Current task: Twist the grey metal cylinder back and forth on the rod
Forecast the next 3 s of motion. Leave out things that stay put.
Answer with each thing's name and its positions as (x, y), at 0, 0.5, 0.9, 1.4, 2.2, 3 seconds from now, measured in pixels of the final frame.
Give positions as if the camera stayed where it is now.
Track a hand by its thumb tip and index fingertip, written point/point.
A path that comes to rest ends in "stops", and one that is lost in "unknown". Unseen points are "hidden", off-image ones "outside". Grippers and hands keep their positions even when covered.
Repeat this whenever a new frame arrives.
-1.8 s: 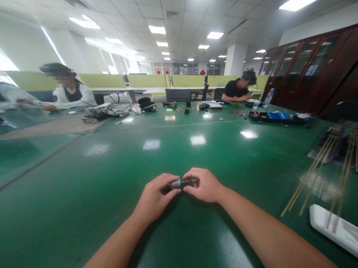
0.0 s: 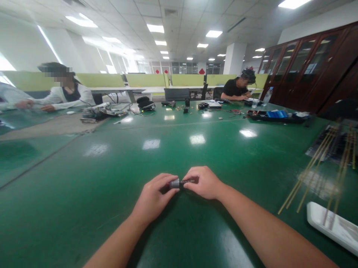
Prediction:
right hand: (185, 186)/(182, 184) (185, 185)/(183, 183) (186, 184)/(184, 182) (188, 182)/(186, 181) (190, 179)/(188, 179) (192, 178)/(190, 177)

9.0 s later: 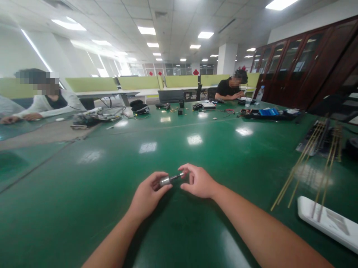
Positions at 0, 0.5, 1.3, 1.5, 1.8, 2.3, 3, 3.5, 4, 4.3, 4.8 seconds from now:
left hand: (171, 186)/(168, 177) (173, 188)/(173, 180) (174, 190)/(175, 181) (174, 190)/(174, 181) (173, 190)/(174, 181) (173, 189)/(174, 180) stops
right hand: (182, 188)/(179, 171) (180, 189)/(177, 180) (178, 187)/(177, 185) (179, 187)/(177, 185) (179, 188)/(177, 185) (179, 187)/(178, 185) (180, 186)/(179, 185) (181, 186)/(181, 185) (182, 185)/(182, 185) stops

